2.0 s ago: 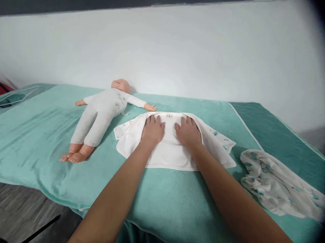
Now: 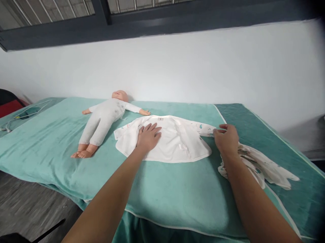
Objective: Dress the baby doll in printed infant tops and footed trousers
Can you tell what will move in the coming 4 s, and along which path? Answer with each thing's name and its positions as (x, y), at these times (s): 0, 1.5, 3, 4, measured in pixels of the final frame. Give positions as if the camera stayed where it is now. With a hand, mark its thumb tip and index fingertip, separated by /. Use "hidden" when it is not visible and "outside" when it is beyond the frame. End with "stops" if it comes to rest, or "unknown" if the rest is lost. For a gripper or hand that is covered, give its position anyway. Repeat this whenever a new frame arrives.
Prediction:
white printed infant top: (165, 138) (165, 139) (164, 139) (158, 138)
left hand: (160, 132)/(161, 128) (160, 132)/(161, 128) (159, 132)/(161, 128) (141, 134)/(142, 127)
right hand: (215, 129)/(220, 126) (210, 130)/(213, 126) (196, 129)/(195, 124) (156, 132)/(163, 124)

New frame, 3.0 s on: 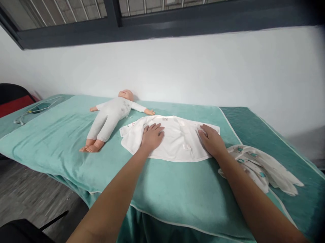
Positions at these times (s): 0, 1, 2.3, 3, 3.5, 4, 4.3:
white printed infant top: (168, 138) (175, 143) (175, 139) (174, 140) (173, 138) stops
left hand: (163, 132)/(165, 128) (146, 133)/(147, 126) (120, 127)/(122, 124) (118, 128)/(118, 126) (143, 149)/(140, 155) (128, 138)/(127, 150) (123, 137)/(125, 148)
right hand: (200, 131)/(200, 126) (160, 131)/(167, 124) (150, 133)/(153, 126) (151, 125)/(157, 119) (161, 128)/(167, 121) (173, 146)/(176, 140) (174, 152)/(185, 156)

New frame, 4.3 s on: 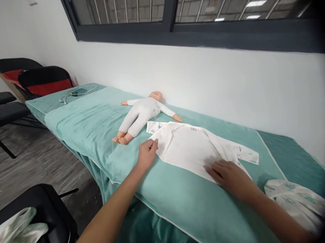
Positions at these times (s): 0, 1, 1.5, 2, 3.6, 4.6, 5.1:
white printed infant top: (192, 148) (199, 158) (199, 158) (199, 158) (171, 148) (169, 148) (167, 142)
baby doll with white body: (144, 111) (149, 109) (187, 120) (199, 146) (206, 155) (205, 149) (200, 143)
left hand: (157, 139)/(156, 150) (144, 102)/(145, 106) (181, 112)/(180, 117) (189, 140)/(191, 146) (164, 126)/(164, 130) (177, 129)/(176, 129) (186, 120)/(187, 123)
right hand: (206, 169)/(217, 177) (159, 90)/(163, 95) (198, 89)/(201, 94) (208, 119)/(214, 117) (177, 127)/(185, 130) (231, 136)/(231, 140) (219, 135)/(218, 132)

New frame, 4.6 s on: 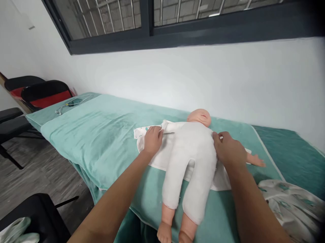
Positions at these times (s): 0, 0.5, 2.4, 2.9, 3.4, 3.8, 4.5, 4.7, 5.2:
white printed infant top: (161, 150) (159, 145) (197, 160) (201, 156) (205, 152) (185, 145) (176, 143) stops
baby doll with white body: (192, 150) (186, 144) (175, 145) (173, 146) (174, 147) (175, 155) stops
left hand: (162, 130)/(162, 131) (169, 120)/(170, 123) (207, 133)/(214, 131) (198, 134)/(203, 133) (207, 138)/(207, 128) (182, 119)/(186, 120) (154, 164)/(157, 159) (154, 160)/(156, 159) (146, 161)/(147, 153)
right hand: (215, 134)/(218, 138) (203, 133)/(204, 131) (227, 138)/(226, 137) unknown

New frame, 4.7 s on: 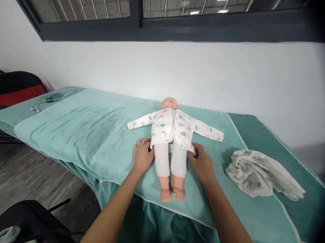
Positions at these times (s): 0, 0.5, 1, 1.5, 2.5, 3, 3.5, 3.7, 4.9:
white printed infant top: (172, 130) (172, 130) (170, 130) (169, 129) (172, 129) (177, 122) stops
baby doll with white body: (171, 140) (171, 140) (171, 140) (171, 140) (171, 140) (174, 131) (173, 128) stops
left hand: (153, 146)/(154, 146) (145, 148)/(146, 141) (150, 133)/(151, 131) (151, 125)/(153, 126) (155, 120)/(156, 125) unknown
right hand: (189, 150)/(191, 144) (192, 152)/(195, 140) (177, 114)/(179, 117) (169, 116)/(169, 112) (191, 126)/(189, 134) (189, 121)/(187, 126) unknown

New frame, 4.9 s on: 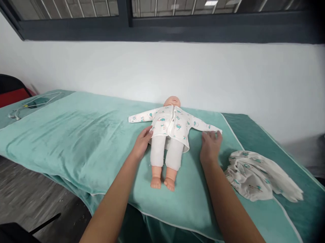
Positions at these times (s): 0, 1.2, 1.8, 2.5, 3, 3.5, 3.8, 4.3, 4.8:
white printed infant top: (172, 124) (173, 123) (173, 124) (174, 123) (174, 121) (186, 129) (188, 131) (191, 133) (191, 133)
printed footed infant trousers: (259, 175) (259, 175) (259, 175) (259, 175) (259, 175) (259, 175) (259, 175) (259, 175) (215, 196)
left hand: (152, 130)/(153, 126) (154, 135)/(157, 130) (154, 134)/(154, 131) (156, 134)/(156, 128) (155, 128)/(156, 129) (138, 121)/(139, 125) (136, 127)/(131, 124) (150, 144)/(154, 142) (186, 180)/(188, 156)
right hand: (202, 132)/(210, 126) (192, 143)/(189, 137) (194, 146)/(195, 143) (189, 144)/(188, 137) (187, 135)/(184, 134) (202, 132)/(201, 131) (204, 141)/(210, 137) (238, 190)/(241, 183) (220, 160)/(223, 164)

